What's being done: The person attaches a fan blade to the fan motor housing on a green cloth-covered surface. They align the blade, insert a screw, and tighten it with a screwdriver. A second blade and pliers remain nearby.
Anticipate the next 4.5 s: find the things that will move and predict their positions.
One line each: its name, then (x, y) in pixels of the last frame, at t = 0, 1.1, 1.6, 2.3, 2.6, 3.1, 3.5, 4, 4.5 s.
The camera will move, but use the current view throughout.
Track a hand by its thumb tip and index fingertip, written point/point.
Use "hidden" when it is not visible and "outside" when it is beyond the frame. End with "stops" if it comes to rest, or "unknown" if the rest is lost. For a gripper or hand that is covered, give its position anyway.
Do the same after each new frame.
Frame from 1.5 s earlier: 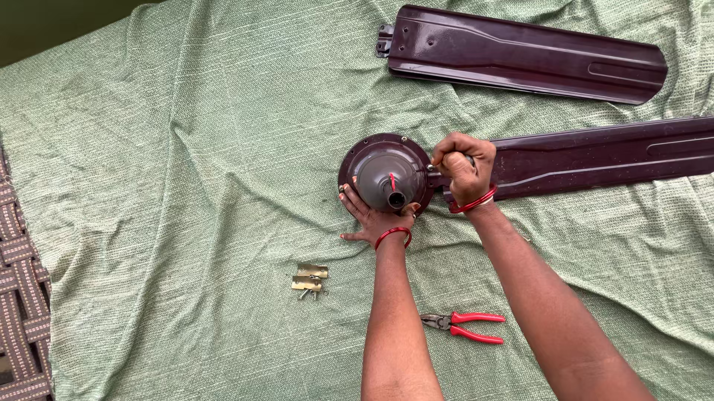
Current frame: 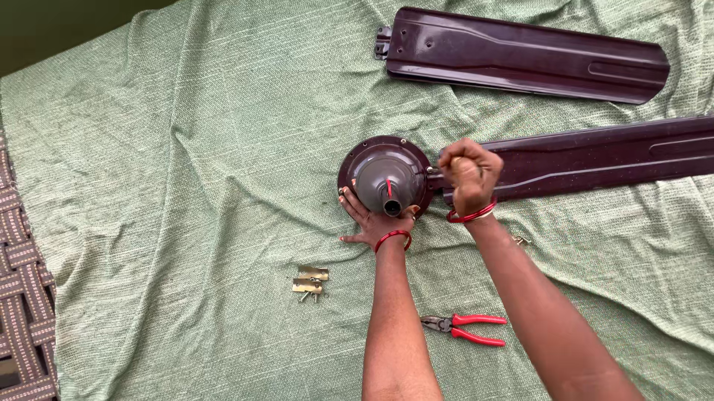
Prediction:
green-handled screwdriver: (455, 169) (434, 163) (439, 168) (497, 177) (494, 192) (478, 192) (468, 191) (481, 218) (481, 218)
left hand: (418, 208)/(357, 184) (413, 209)/(359, 181) (419, 207)/(359, 180) (417, 205)/(358, 179) (420, 205)/(356, 180) (402, 230)/(391, 215) (445, 232)/(433, 212) (441, 233)/(441, 231) (442, 234)/(438, 228)
right hand: (460, 162)/(446, 164) (430, 152)/(420, 159) (437, 162)/(428, 167) (519, 182)/(527, 147) (518, 183)/(531, 161) (496, 169)/(510, 155) (485, 168)/(489, 161) (503, 185)/(507, 179) (496, 230)/(491, 220)

